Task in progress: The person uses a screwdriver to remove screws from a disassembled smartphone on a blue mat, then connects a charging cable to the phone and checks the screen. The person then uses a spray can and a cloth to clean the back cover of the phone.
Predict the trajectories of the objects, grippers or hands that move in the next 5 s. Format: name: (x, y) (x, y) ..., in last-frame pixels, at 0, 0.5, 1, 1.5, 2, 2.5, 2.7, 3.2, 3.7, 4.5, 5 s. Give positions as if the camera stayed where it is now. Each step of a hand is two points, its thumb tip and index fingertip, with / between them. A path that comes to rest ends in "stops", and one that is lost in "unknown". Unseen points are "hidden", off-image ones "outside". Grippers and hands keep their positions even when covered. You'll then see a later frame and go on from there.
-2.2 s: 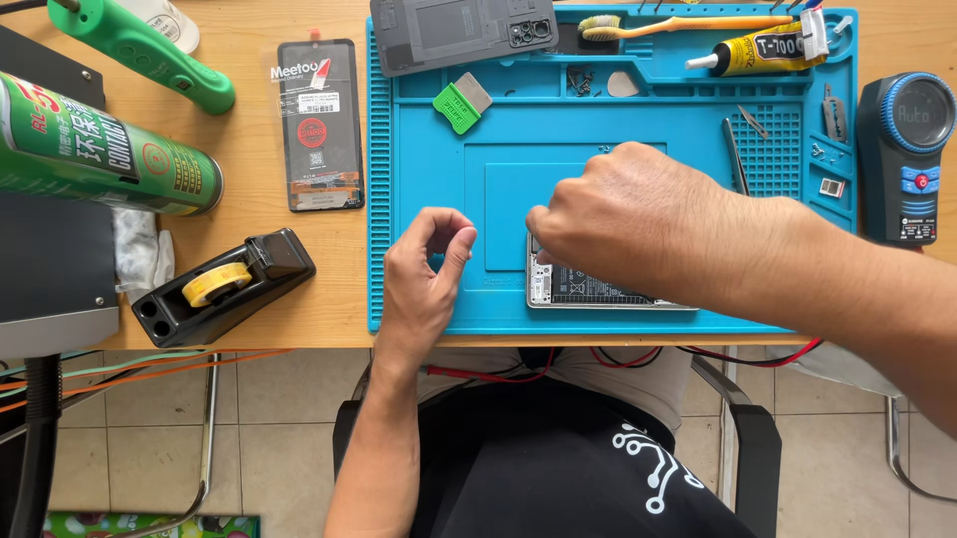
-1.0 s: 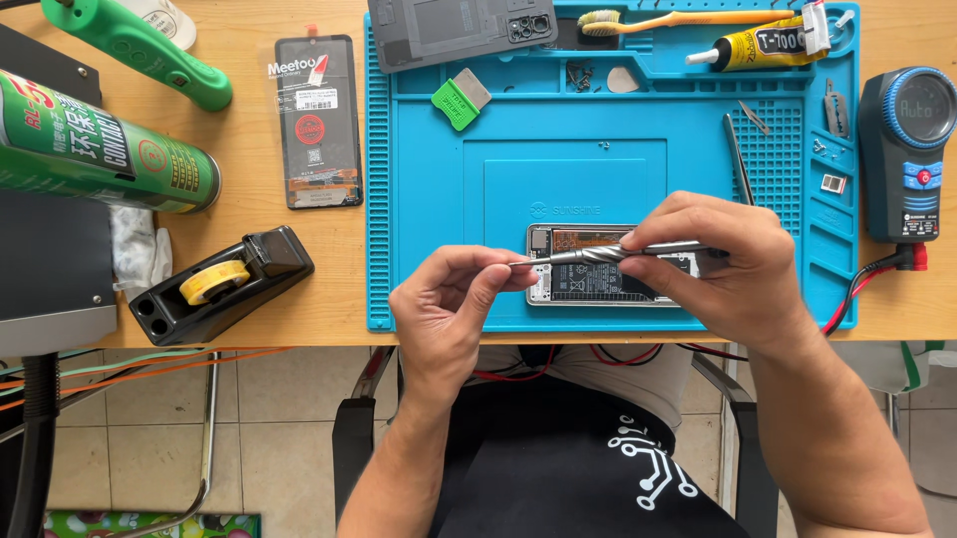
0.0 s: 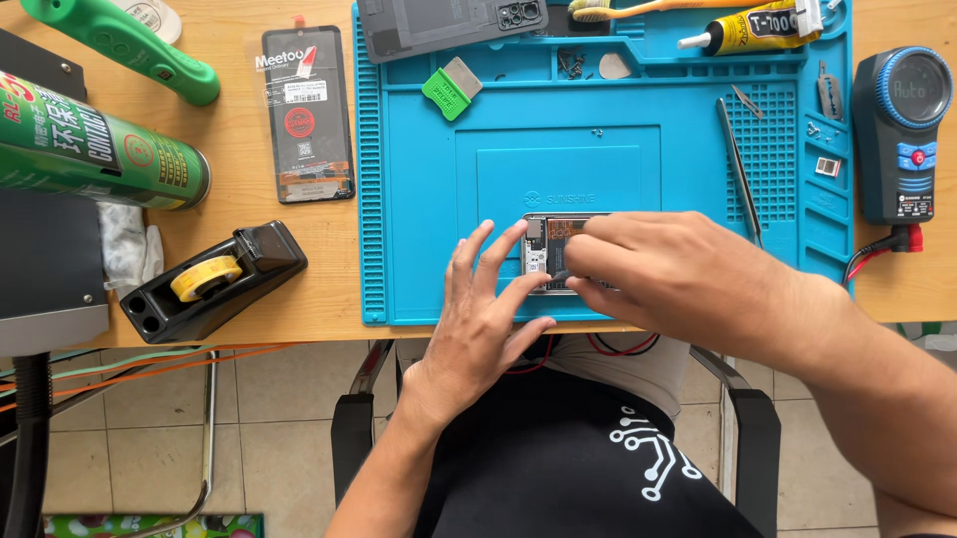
silver precision screwdriver: (562, 275) hidden hidden hidden hidden hidden hidden hidden hidden hidden (820, 222)
smartphone without back cover: (576, 247) (569, 240) (558, 246) (543, 253) stops
light green charging cable: (127, 359) (127, 359) (127, 359) (127, 359) (127, 359) (218, 390) (238, 377) (242, 365) (214, 362) stops
left hand: (554, 318)/(543, 277) (554, 317)/(544, 272) (548, 317)/(544, 277) (525, 298)/(522, 261) (505, 363)/(502, 374) (407, 342)/(418, 303) (439, 395)/(444, 393) (517, 342)/(513, 302) (609, 388)/(616, 393) (512, 187)/(504, 176) (553, 140)/(580, 140)
right hand: (575, 283)/(602, 278) (556, 282)/(583, 280) (554, 298)/(605, 279) (547, 296)/(616, 289) (538, 297)/(607, 285) (540, 288)/(600, 276) (591, 262)/(604, 285) (589, 258)/(600, 286) (578, 260)/(594, 278) (611, 271)/(594, 276) (839, 225)/(840, 216)

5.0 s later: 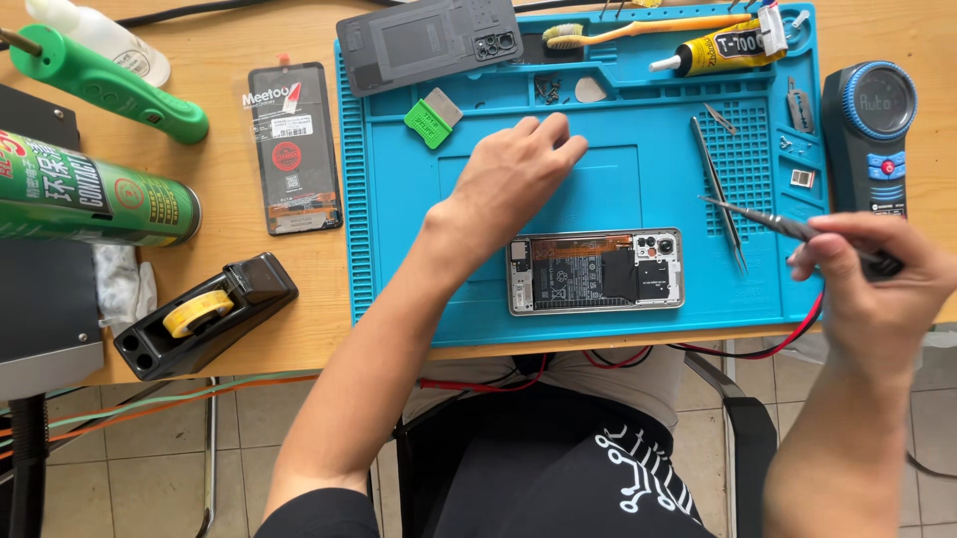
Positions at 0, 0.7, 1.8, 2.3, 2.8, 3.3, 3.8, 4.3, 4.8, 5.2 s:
silver precision screwdriver: (796, 229) (679, 267) (542, 265) hidden hidden hidden hidden hidden (552, 246) (609, 255)
smartphone without back cover: (595, 272) (595, 272) (545, 287) (524, 312) stops
left hand: (534, 158)/(560, 158) (549, 221)/(545, 242) (537, 320)/(522, 275) (503, 263)/(498, 219) (574, 166)/(572, 183) (549, 134)/(557, 146) (500, 195)/(511, 206) (463, 222)/(450, 226) (431, 265)/(443, 265) (509, 265)/(516, 253)
right hand: (814, 232)/(815, 222) (716, 276)/(699, 258) (551, 266)/(575, 260) (555, 259)/(569, 269) (557, 243)/(565, 265) (574, 236)/(579, 260) (575, 238)/(578, 260) (536, 269)/(569, 256) (571, 261)/(573, 234) (632, 254)/(634, 241)

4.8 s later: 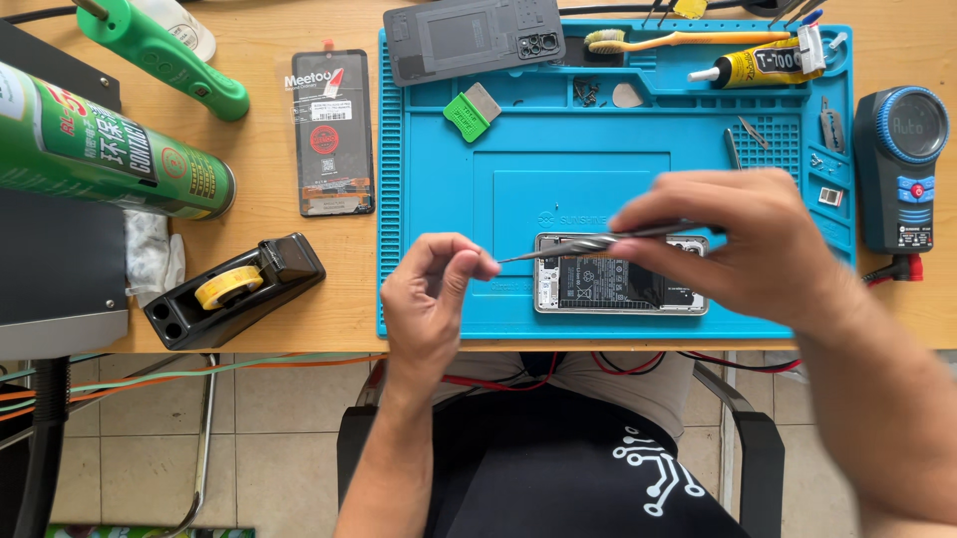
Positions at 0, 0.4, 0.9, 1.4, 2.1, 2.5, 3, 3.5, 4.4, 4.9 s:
silver precision screwdriver: (595, 244) (644, 258) (606, 222) hidden hidden (558, 225) (556, 225) (573, 234) (606, 251) (604, 284)
left hand: (472, 255)/(481, 257) (551, 260)/(557, 248) (562, 266)/(554, 235) (555, 266)/(551, 229) (493, 185)/(491, 189) (459, 204)/(462, 204) (455, 201)/(453, 203) (460, 204)/(457, 217) (517, 249)/(517, 247) (551, 321)/(543, 296)
right hand: (613, 259)/(617, 233) (668, 258)/(669, 246) (605, 222)/(632, 218) (559, 257)/(572, 220) (540, 225)/(609, 203) (546, 211)/(626, 207) (538, 215)/(619, 206) (547, 228)/(599, 201) (619, 248)/(622, 241) (597, 295)/(630, 291)

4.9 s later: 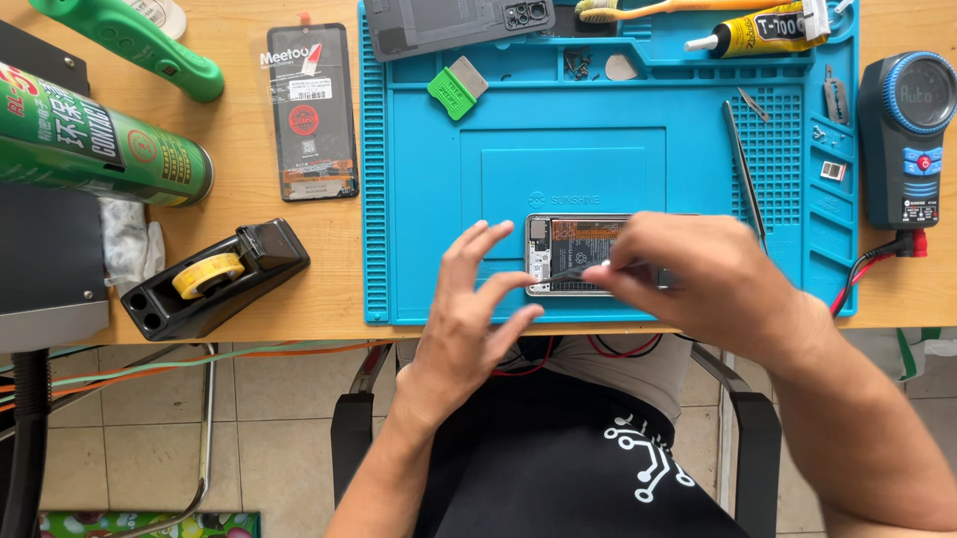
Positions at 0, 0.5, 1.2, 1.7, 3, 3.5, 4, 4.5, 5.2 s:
silver precision screwdriver: (595, 267) hidden hidden hidden hidden (662, 112) (646, 128) stops
smartphone without back cover: (595, 254) (590, 231) (551, 239) (551, 239) (551, 239) (657, 259) (669, 257) (650, 267) (796, 210)
left hand: (542, 306)/(534, 281) (541, 317)/(531, 286) (471, 275)/(470, 252) (481, 359)/(486, 348) (595, 383)/(602, 372) (641, 304)/(637, 216) (640, 302)/(642, 216) (633, 257)/(654, 230) (804, 291)/(779, 227)
right hand: (588, 280)/(622, 274) (562, 272)/(568, 289) (571, 274)/(544, 271) (568, 277)/(574, 288) (581, 266)/(579, 281) (676, 119)/(672, 101) (665, 141)/(665, 121) (779, 240)/(782, 218) (782, 268)/(739, 201)

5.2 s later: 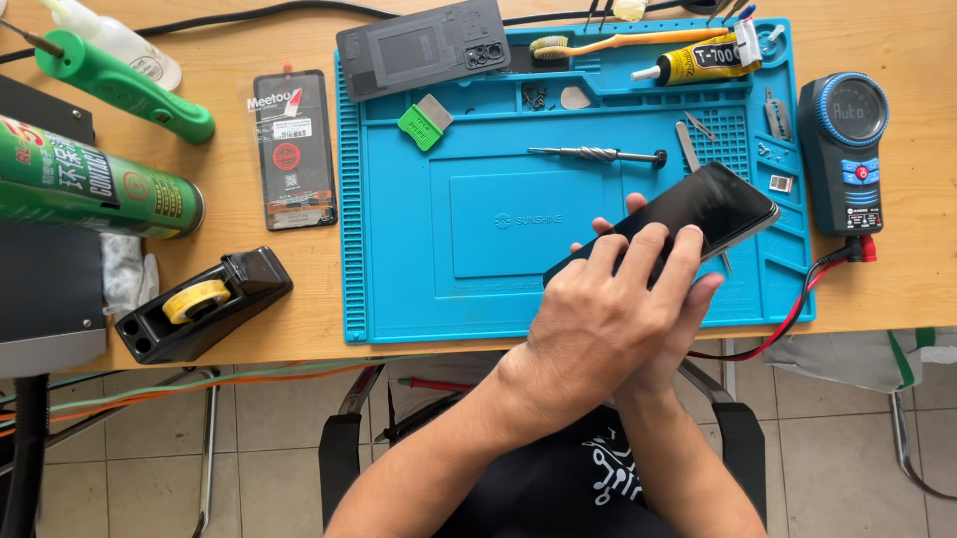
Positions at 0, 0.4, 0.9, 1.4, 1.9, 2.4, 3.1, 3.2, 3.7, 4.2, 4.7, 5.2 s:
smartphone without back cover: (673, 224) (656, 225) (641, 248) (668, 244) (666, 236) (703, 225) (675, 223) (669, 225) (653, 234) (650, 229) (652, 230) (643, 238)
light green charging cable: (217, 381) (217, 381) (217, 381) (217, 381) (409, 411) (422, 381) (412, 372) (409, 375) (401, 371) (489, 398) stops
left hand: (707, 297)/(691, 240) (653, 292)/(670, 265) (483, 382)/(494, 357) (481, 382)/(501, 352) (525, 445)/(517, 436) (570, 397)/(548, 409) (579, 339)/(586, 374) (578, 336)/(585, 371) (588, 352)/(563, 329) (514, 305)/(504, 287) (529, 318)/(516, 298) (525, 318)/(515, 301)
right hand: (713, 278)/(673, 218) (717, 248)/(622, 196) (725, 244)/(616, 196) (737, 245)/(656, 203) (741, 237)/(643, 196) (781, 236)/(669, 190) (759, 238)/(662, 174) (752, 237)/(656, 177) (733, 243)/(629, 196) (731, 239)/(622, 199) (731, 239)/(621, 200) (711, 239)/(614, 196)

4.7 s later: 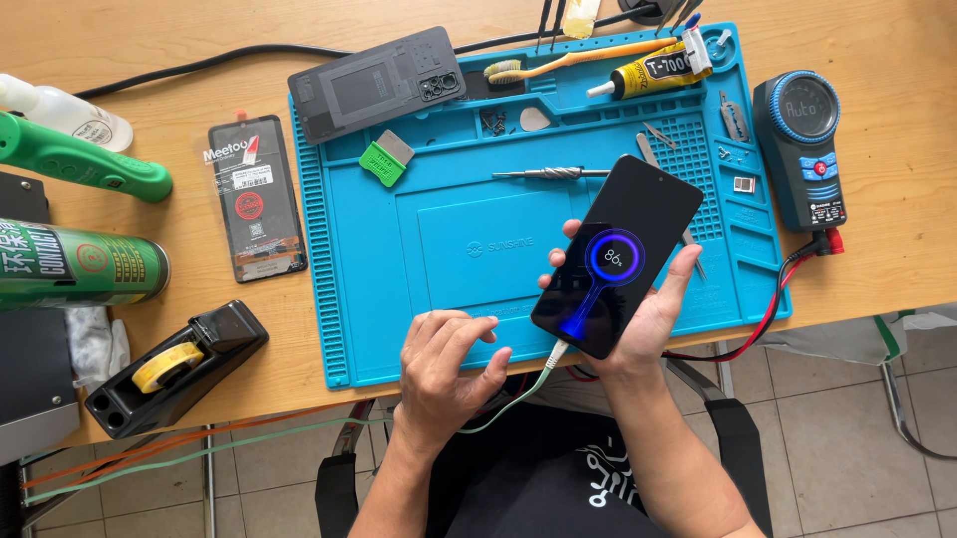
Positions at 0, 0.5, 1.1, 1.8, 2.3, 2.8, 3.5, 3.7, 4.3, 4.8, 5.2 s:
smartphone without back cover: (618, 257) (612, 260) (622, 264) (727, 222) (563, 257) (533, 281) (564, 243) (626, 221) (623, 252) (630, 285) (632, 285)
light green charging cable: (478, 429) (478, 429) (392, 424) (263, 435) stops
left hand: (509, 345)/(495, 326) (505, 347)/(494, 329) (533, 364)/(512, 339) (568, 417)/(559, 387) (555, 327)/(529, 232) (474, 297)/(467, 259) (490, 304)/(492, 233) (607, 358)/(590, 279) (566, 336)/(592, 308) (589, 386)/(618, 356) (590, 387)/(620, 358)
right hand: (701, 249)/(589, 219) (681, 250)/(582, 214) (668, 258)/(593, 220) (706, 239)/(693, 177) (545, 277)/(566, 215) (524, 295)/(501, 258) (550, 296)/(549, 208) (646, 217)/(581, 179) (680, 253)/(592, 196) (705, 291)/(595, 231) (715, 297)/(600, 228)

